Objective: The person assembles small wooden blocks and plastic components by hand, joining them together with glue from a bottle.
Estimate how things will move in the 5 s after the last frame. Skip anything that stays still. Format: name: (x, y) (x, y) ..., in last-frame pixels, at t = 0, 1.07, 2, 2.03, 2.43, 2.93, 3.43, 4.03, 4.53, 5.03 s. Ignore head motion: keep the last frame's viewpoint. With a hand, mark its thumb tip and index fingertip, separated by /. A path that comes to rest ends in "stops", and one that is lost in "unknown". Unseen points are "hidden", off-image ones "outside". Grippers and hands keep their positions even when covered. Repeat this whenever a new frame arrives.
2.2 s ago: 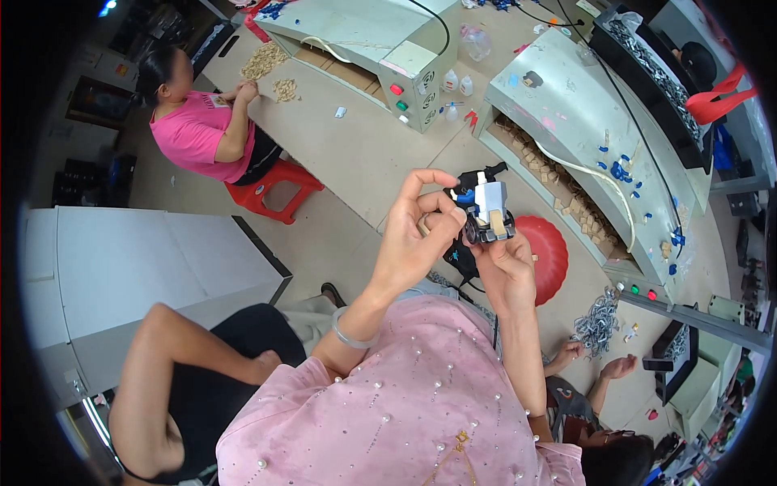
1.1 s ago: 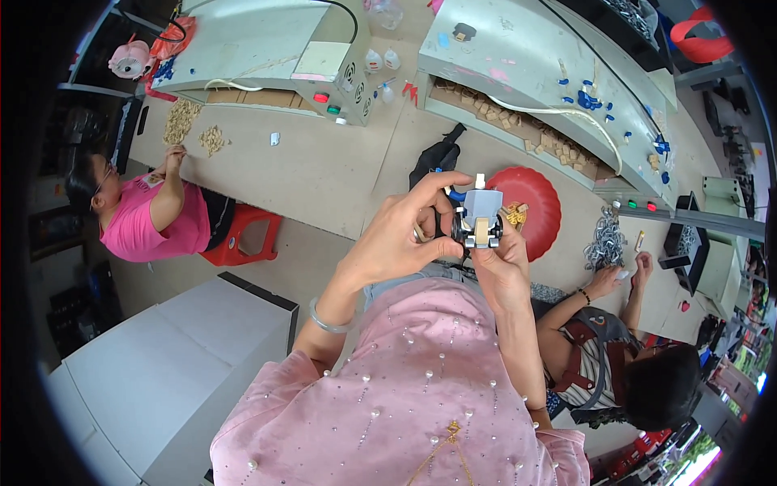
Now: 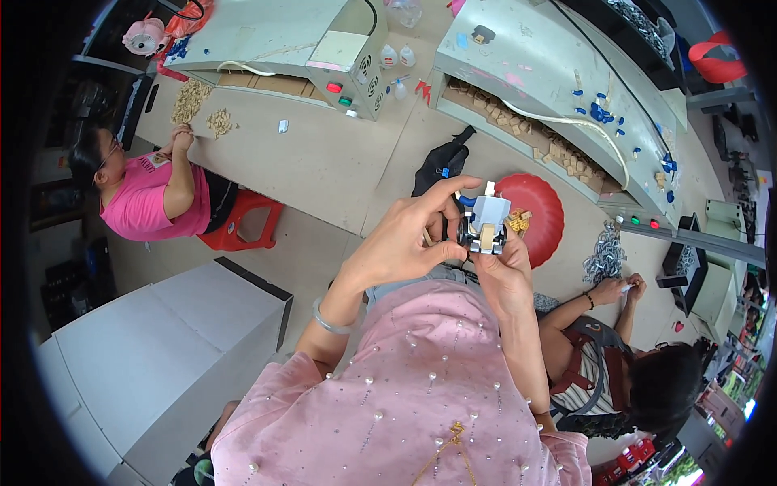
grey and blue plastic toy assembly: (486, 220) (516, 218) (523, 218) (524, 218) (524, 217) (523, 219) (520, 220) (514, 217) (506, 216) (507, 217)
curved beige and grey piece: (426, 236) (438, 199) (443, 215) (444, 215) (443, 212) (444, 208) (443, 210) (447, 210) (451, 207) (453, 202)
left hand: (462, 260)/(475, 183) (450, 222)/(454, 161) (463, 222)/(444, 166) (463, 221)/(444, 167) (464, 222)/(437, 174) (457, 215)/(438, 178) (455, 217)/(440, 186) (459, 217)/(442, 191) (464, 215)/(458, 203) (458, 209)/(465, 199)
right hand: (484, 250)/(480, 214) (510, 248)/(511, 207) (517, 249)/(518, 208) (517, 249)/(518, 208) (517, 249)/(517, 208) (517, 252)/(517, 211) (520, 252)/(515, 208) (513, 249)/(510, 205) (500, 246)/(511, 211) (501, 246)/(519, 214)

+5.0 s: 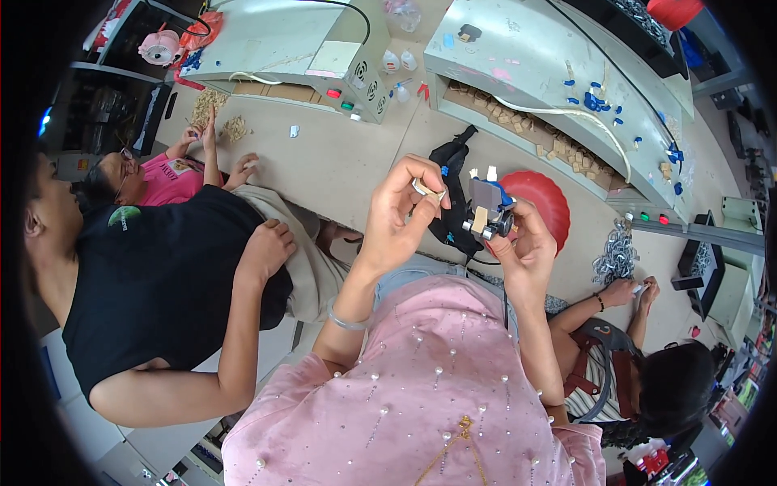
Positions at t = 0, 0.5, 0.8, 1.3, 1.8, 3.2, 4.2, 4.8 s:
grey and blue plastic toy assembly: (488, 207) (491, 206) (495, 205) (501, 220) (498, 239) (507, 232) (514, 227) (514, 224)
curved beige and grey piece: (427, 191) (425, 191) (426, 190) (458, 240) (474, 257) hidden (459, 225) (459, 223)
left hand: (434, 198)/(438, 187) (434, 200)/(439, 191) (436, 200)/(439, 191) (469, 213)/(473, 220) (485, 217)/(491, 244) (483, 215)/(488, 225) (494, 219)/(475, 234) (492, 216)/(482, 234)
right hand: (483, 235)/(502, 204) (492, 235)/(493, 203) (495, 238)/(496, 198) (500, 239)/(517, 210) (518, 262)/(522, 232) (510, 249)/(519, 222) (525, 256)/(522, 213) (524, 253)/(517, 209)

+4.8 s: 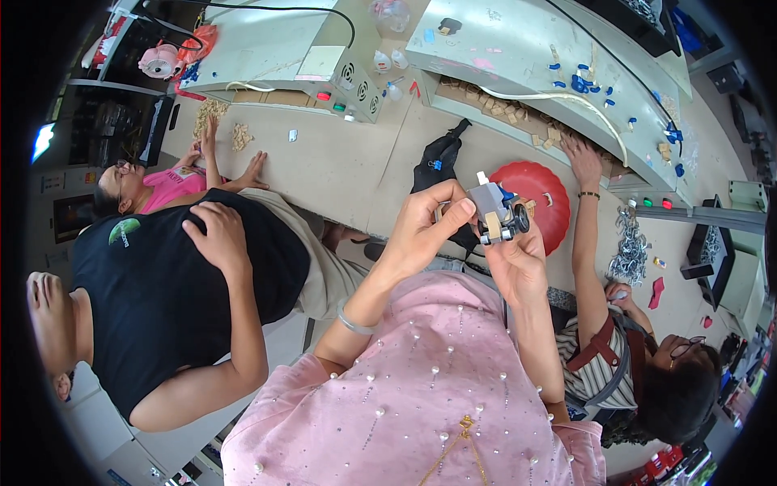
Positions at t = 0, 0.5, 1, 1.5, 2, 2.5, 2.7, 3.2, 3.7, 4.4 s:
right hand: (508, 239)/(502, 195) (511, 238)/(503, 196) (512, 238)/(503, 196) (508, 240)/(501, 198) (507, 243)/(502, 199) (507, 243)/(501, 201) (507, 240)/(501, 199) (516, 238)/(497, 203) (489, 238)/(490, 195) (487, 236)/(486, 198)

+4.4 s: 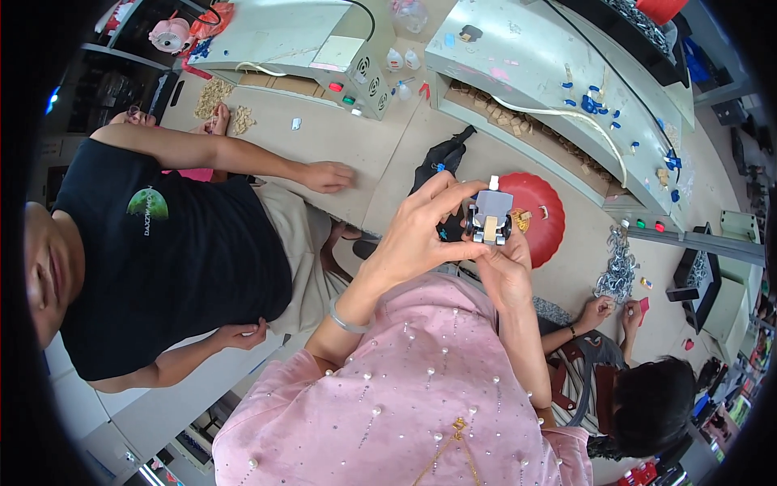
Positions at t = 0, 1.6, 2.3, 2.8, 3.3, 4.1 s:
grey and blue plastic toy assembly: (490, 215) hidden (513, 212) (511, 211) (510, 210) (503, 209)
left hand: (485, 249)/(482, 188) (454, 193)/(443, 159) (446, 194)/(432, 163) (452, 195)/(432, 166) (440, 189)/(443, 157) (440, 182)/(444, 168)

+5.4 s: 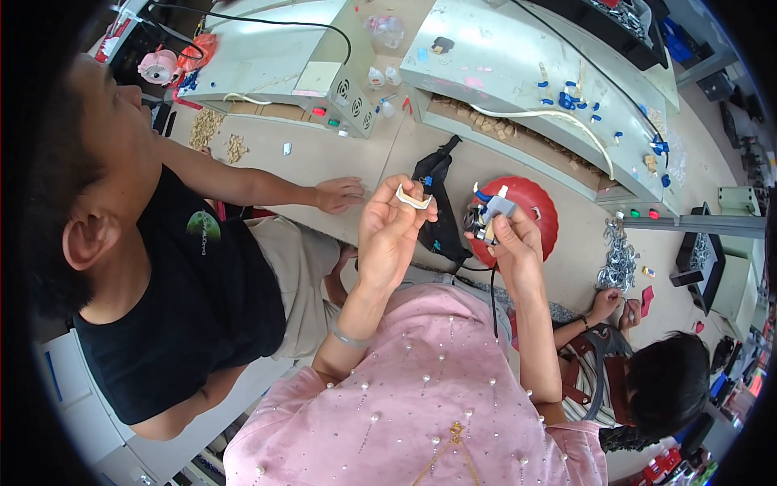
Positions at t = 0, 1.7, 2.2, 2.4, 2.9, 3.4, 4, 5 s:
grey and blue plastic toy assembly: (490, 214) (491, 64) stops
curved beige and grey piece: (413, 200) (425, 217) (427, 214) (423, 215) (444, 246) (435, 239) (431, 225) (426, 224)
curved beige and grey piece: hidden hidden hidden (517, 209) (484, 232) (469, 240) (462, 221) (467, 225)
left hand: (414, 199)/(414, 186) (425, 219)/(426, 204) (426, 213)/(428, 201) (419, 213)/(423, 197) (454, 220)/(470, 227) (457, 233)/(475, 224) (452, 221)/(459, 210) (458, 231)/(454, 219)
right hand: (501, 210)/(486, 197) (508, 220)/(521, 209) (513, 222)/(522, 214) (514, 212)/(524, 201) (488, 254)/(504, 198) (479, 252)/(478, 200) (477, 237)/(478, 196) (478, 229)/(478, 220)

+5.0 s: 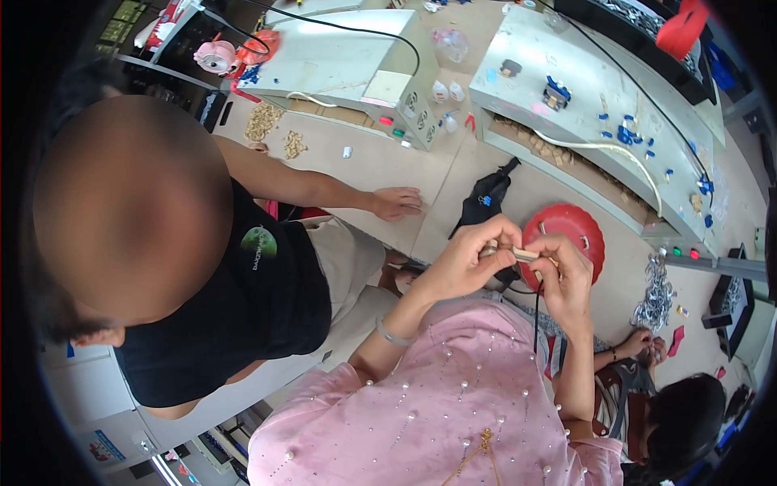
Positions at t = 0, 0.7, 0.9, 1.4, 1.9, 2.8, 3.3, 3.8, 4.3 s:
curved beige and grey piece: (488, 249) (497, 264) (496, 265) (496, 266) (491, 259) (489, 256) (485, 254) hidden hidden
curved beige and grey piece: (526, 254) (531, 267) (533, 269) (533, 266) (526, 260) (523, 257) (519, 257) stops
left hand: (517, 259)/(514, 247) (523, 270)/(524, 264) (520, 266)/(526, 262) (527, 275)/(522, 254) (521, 264)/(515, 240) (509, 255)/(510, 238) (505, 254)/(508, 240) (508, 254)/(516, 240) (513, 257)/(515, 236)
right hand: (535, 259)/(536, 250) (545, 271)/(541, 266) (549, 268)/(542, 267) (544, 264)/(542, 259) (538, 259)/(541, 243) (530, 258)/(531, 246) (528, 260)/(530, 247) (528, 259)/(529, 249) (523, 261)/(516, 256)

